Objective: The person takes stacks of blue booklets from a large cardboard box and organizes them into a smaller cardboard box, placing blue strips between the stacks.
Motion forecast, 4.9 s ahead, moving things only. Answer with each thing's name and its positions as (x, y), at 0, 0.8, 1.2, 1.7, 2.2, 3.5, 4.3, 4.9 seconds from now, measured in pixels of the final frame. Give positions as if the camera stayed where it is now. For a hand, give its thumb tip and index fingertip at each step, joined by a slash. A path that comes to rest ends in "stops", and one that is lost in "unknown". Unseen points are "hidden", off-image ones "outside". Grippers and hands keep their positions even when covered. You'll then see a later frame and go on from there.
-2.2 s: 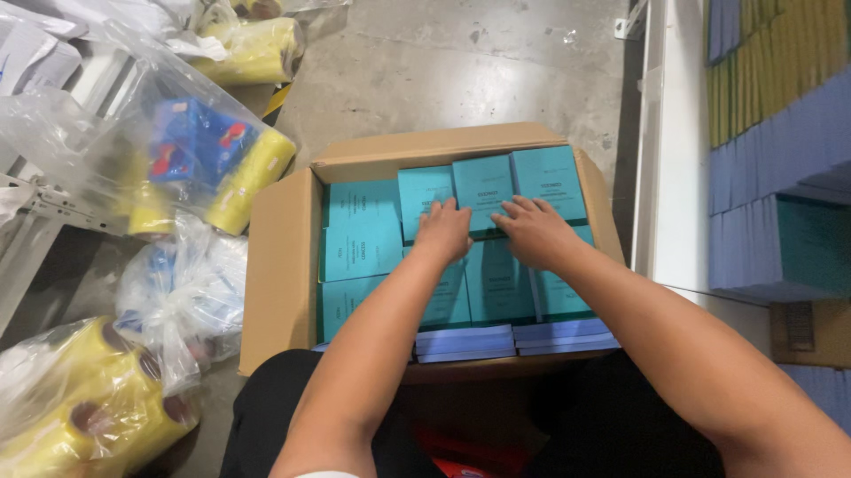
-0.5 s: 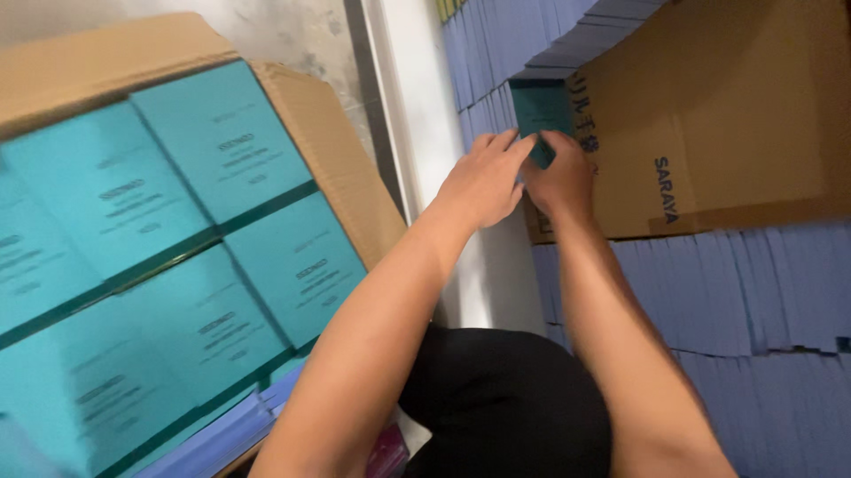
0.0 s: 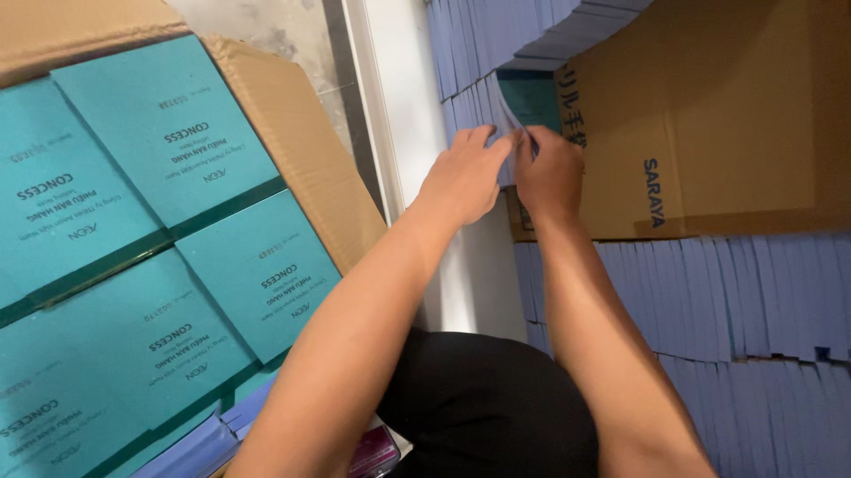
teal booklet with blue edges: (525, 109) (501, 158) (381, 195) (115, 313) (173, 342) (194, 368) (173, 359) (173, 359)
left hand: (482, 180)/(513, 134) (460, 176)/(455, 169) (321, 266)/(292, 259) outside outside/(136, 430) (131, 476)/(135, 444) (248, 435)/(263, 411) (503, 210)/(506, 162)
right hand: (522, 131)/(522, 127) (495, 178)/(496, 152) (351, 261)/(321, 227) (102, 349)/outside (203, 343)/(122, 341) (217, 377)/(142, 329) (489, 322)/(486, 245) (535, 194)/(553, 178)

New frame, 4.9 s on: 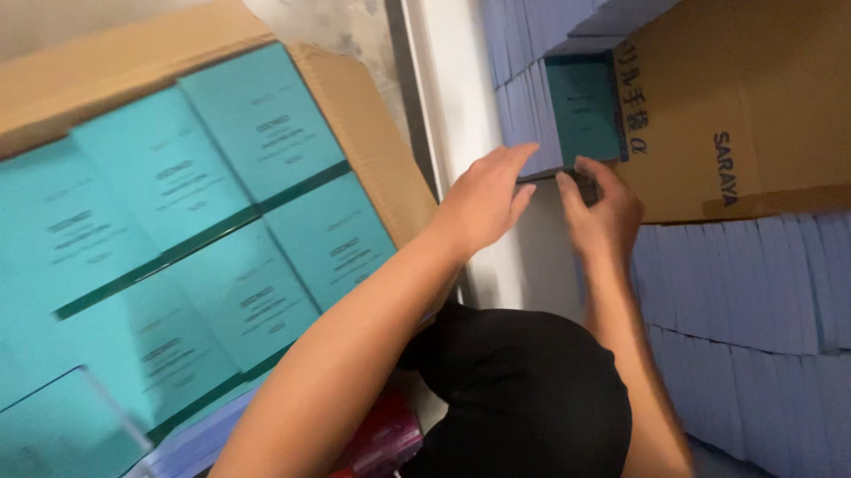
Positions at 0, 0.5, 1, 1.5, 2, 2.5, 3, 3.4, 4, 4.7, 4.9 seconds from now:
teal booklet with blue edges: (585, 109) (585, 109) (585, 109) (569, 116) (544, 178) (475, 197) (123, 269) (84, 333) (144, 326) (152, 346) (142, 354)
left hand: (530, 188)/(535, 144) (523, 181)/(532, 137) (513, 186)/(524, 141) (505, 188)/(518, 142) (484, 162)/(516, 121) (415, 214)/(401, 202) outside outside (155, 449)/(156, 416) (112, 387)/(78, 357) (95, 395)/(64, 373)
right hand: (561, 177)/(579, 162) (539, 145)/(556, 131) (543, 146)/(552, 142) (553, 139)/(559, 135) (563, 176)/(564, 166) (451, 257)/(448, 203) (85, 344)/(38, 309) (57, 347)/outside (182, 321)/(124, 313) (214, 369)/(135, 317) (226, 394)/(121, 332)

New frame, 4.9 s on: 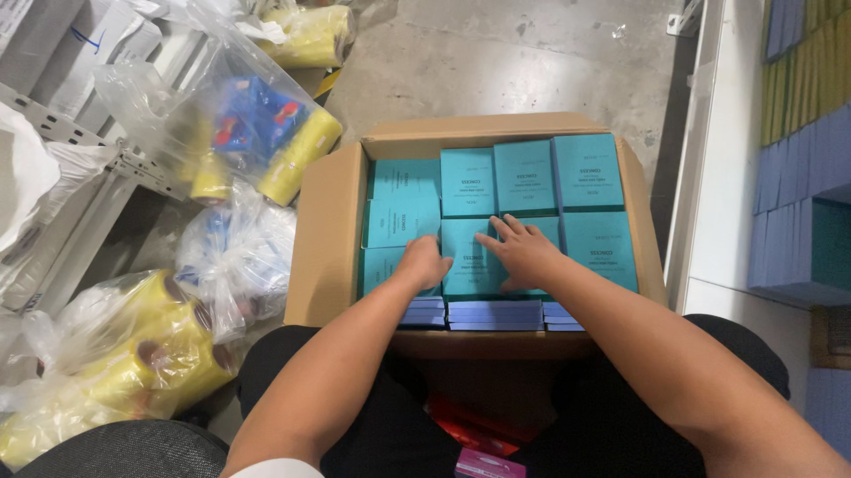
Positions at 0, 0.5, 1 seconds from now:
left hand: (450, 261)/(437, 247) (456, 283)/(442, 271) (472, 248)/(480, 229)
right hand: (508, 292)/(478, 236) (483, 280)/(476, 229) (522, 244)/(519, 202)

